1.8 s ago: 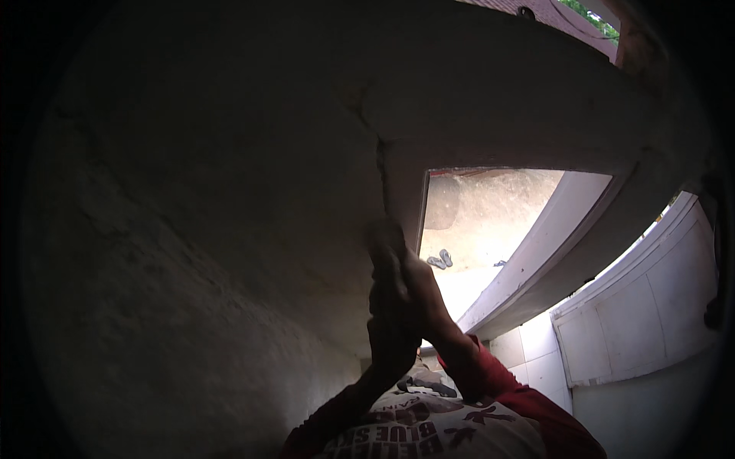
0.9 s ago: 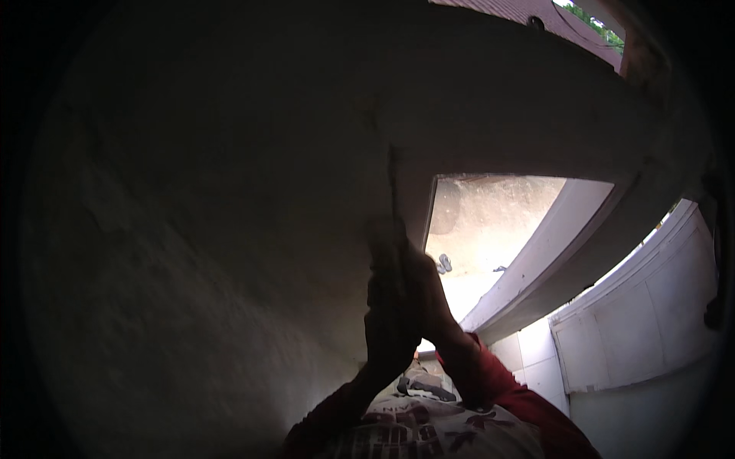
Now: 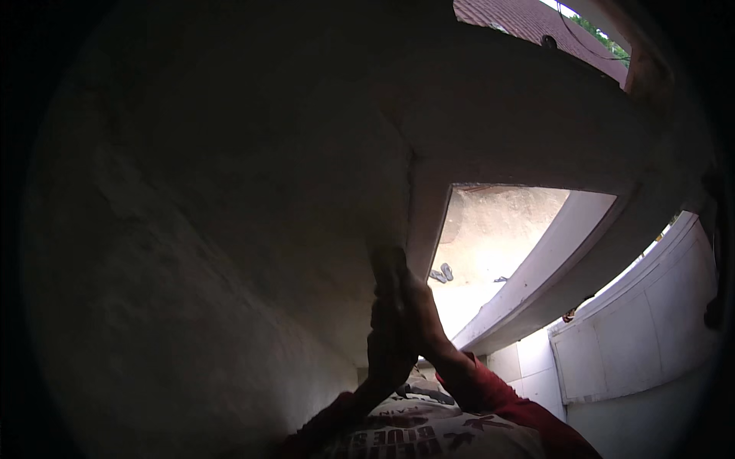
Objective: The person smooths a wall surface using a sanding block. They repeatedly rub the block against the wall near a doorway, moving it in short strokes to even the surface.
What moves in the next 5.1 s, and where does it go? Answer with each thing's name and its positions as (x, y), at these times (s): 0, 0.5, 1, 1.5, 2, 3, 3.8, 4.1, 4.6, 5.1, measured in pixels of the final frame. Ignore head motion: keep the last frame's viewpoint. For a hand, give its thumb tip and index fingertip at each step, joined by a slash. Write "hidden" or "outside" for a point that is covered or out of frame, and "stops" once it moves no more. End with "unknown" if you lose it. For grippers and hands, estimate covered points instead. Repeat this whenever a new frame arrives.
metal putty knife scraper: (390, 273) (382, 261) (382, 275) (373, 259) (379, 284) (370, 288) (356, 270) (352, 261) (354, 278) (345, 263)
left hand: (413, 326)/(393, 299) (410, 328)/(390, 302) (408, 330)/(387, 301) (408, 335)/(390, 308) (404, 334)/(384, 311) (396, 342)/(372, 309) (390, 334)/(373, 314) (385, 321)/(363, 298) (386, 331)/(355, 293) (386, 343)/(366, 318)
right hand: (378, 274)/(377, 278) (375, 272)/(367, 283) (371, 279)/(368, 282) (359, 279)/(359, 282) (366, 280)/(366, 290) (350, 286)/(350, 296) (342, 278)/(341, 294) (339, 272)/(340, 288) (338, 283)/(341, 291) (325, 285)/(330, 296)

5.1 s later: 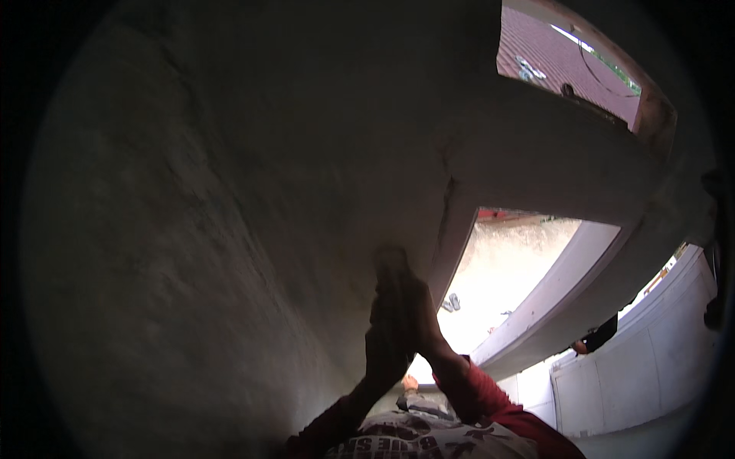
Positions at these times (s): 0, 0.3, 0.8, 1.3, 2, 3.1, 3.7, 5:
metal putty knife scraper: (393, 273) (392, 275) (394, 285) (388, 278) (393, 288) (398, 264) (406, 247) (398, 248)
left hand: (415, 345)/(400, 323) (409, 333)/(394, 312) (417, 345)/(402, 322) (409, 344)/(391, 318) (415, 345)/(396, 318) (420, 323)/(403, 306) (432, 312)/(415, 291) (423, 302)/(410, 292)
right hand: (383, 286)/(383, 296) (379, 283)/(377, 293) (384, 294)/(383, 302) (375, 293)/(375, 298) (382, 295)/(383, 302) (389, 272)/(389, 276) (404, 255)/(401, 257) (391, 254)/(390, 253)

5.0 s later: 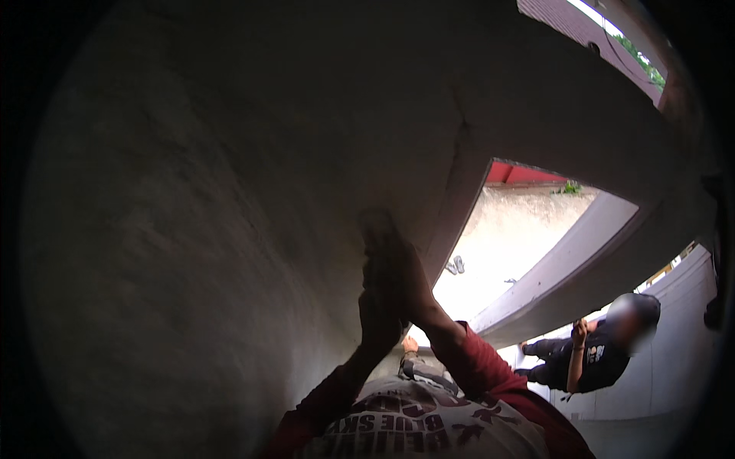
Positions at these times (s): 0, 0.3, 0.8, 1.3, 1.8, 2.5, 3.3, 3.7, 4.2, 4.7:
metal putty knife scraper: (380, 240) (368, 259) (345, 314) (339, 314) (415, 300) (406, 277) (410, 262) (408, 261) (403, 277) (404, 311)
left hand: (409, 302)/(395, 288) (373, 296)/(385, 308) (347, 329)/(334, 325) (349, 330)/(350, 323) (408, 308)/(404, 297) (404, 274)/(406, 274) (410, 265)/(406, 258) (405, 262)/(403, 251) (403, 290)/(397, 272) (403, 312)/(397, 300)
right hand: (367, 254)/(367, 250) (368, 275)/(367, 271) (435, 341)/(440, 336) (411, 337)/(418, 325) (410, 320)/(419, 294) (413, 304)/(419, 284) (413, 299)/(422, 277) (411, 295)/(421, 274) (408, 322)/(416, 302) (408, 342)/(417, 327)

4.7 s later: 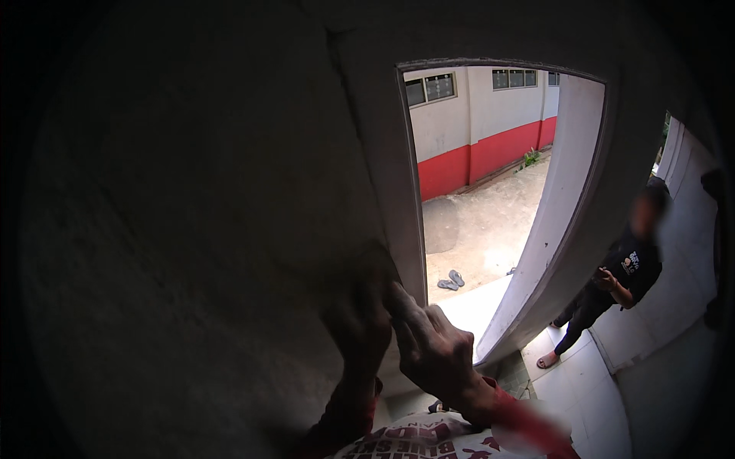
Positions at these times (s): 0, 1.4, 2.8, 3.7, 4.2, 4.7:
metal putty knife scraper: (373, 273) (354, 241) (371, 240) (376, 236) (373, 220) (371, 194)
left hand: (375, 276)/(363, 268) (356, 243)/(342, 221) (378, 250)/(367, 240) (375, 232)/(369, 229) (376, 225)/(366, 200) (381, 211)/(366, 184)
right hand: (398, 317)/(396, 282) (381, 287)/(374, 250) (405, 303)/(403, 267) (407, 287)/(404, 248) (407, 278)/(403, 236) (409, 266)/(405, 220)

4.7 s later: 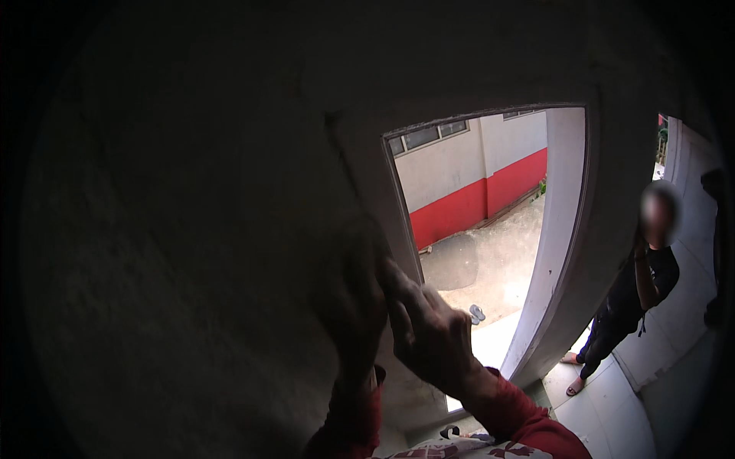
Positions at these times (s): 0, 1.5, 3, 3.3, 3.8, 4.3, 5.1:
metal putty knife scraper: (364, 250) (362, 247) (309, 180) (339, 260) (331, 326) (312, 343) (280, 337)
left hand: (374, 265)/(359, 242) (367, 242)/(352, 227) (316, 191)/(304, 173) (342, 286)/(335, 267) (331, 374)/(336, 358) (322, 381)/(340, 376) (319, 383)/(321, 381)
right hand: (402, 314)/(396, 272) (391, 292)/(382, 247) (354, 255)/(337, 199) (370, 320)/(360, 278) (334, 357)/(335, 349) (304, 365)/(302, 360) (289, 384)/(273, 361)

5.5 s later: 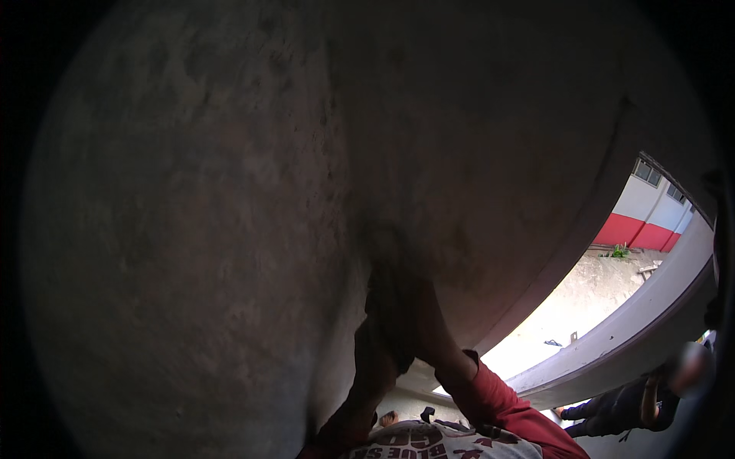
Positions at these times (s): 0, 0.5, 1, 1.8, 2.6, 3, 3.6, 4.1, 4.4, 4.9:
metal putty knife scraper: (387, 258) (394, 278) (381, 269) (379, 271) (379, 271) (379, 270) (382, 266) (363, 245) (365, 237) (384, 262)
left hand: (395, 317)/(402, 323) (394, 323)/(401, 328) (388, 328)/(392, 335) (396, 340)/(386, 328) (401, 342)/(387, 329) (385, 318)/(385, 320) (392, 315)/(393, 323) (388, 311)/(389, 316) (383, 310)/(384, 310) (383, 307)/(392, 313)
right hand: (376, 303)/(376, 289) (375, 310)/(377, 295) (365, 314)/(367, 293) (364, 311)/(364, 283) (367, 309)/(366, 291) (365, 308)/(365, 291) (364, 302)/(365, 286) (356, 306)/(360, 290) (359, 299)/(358, 272) (366, 293)/(370, 277)

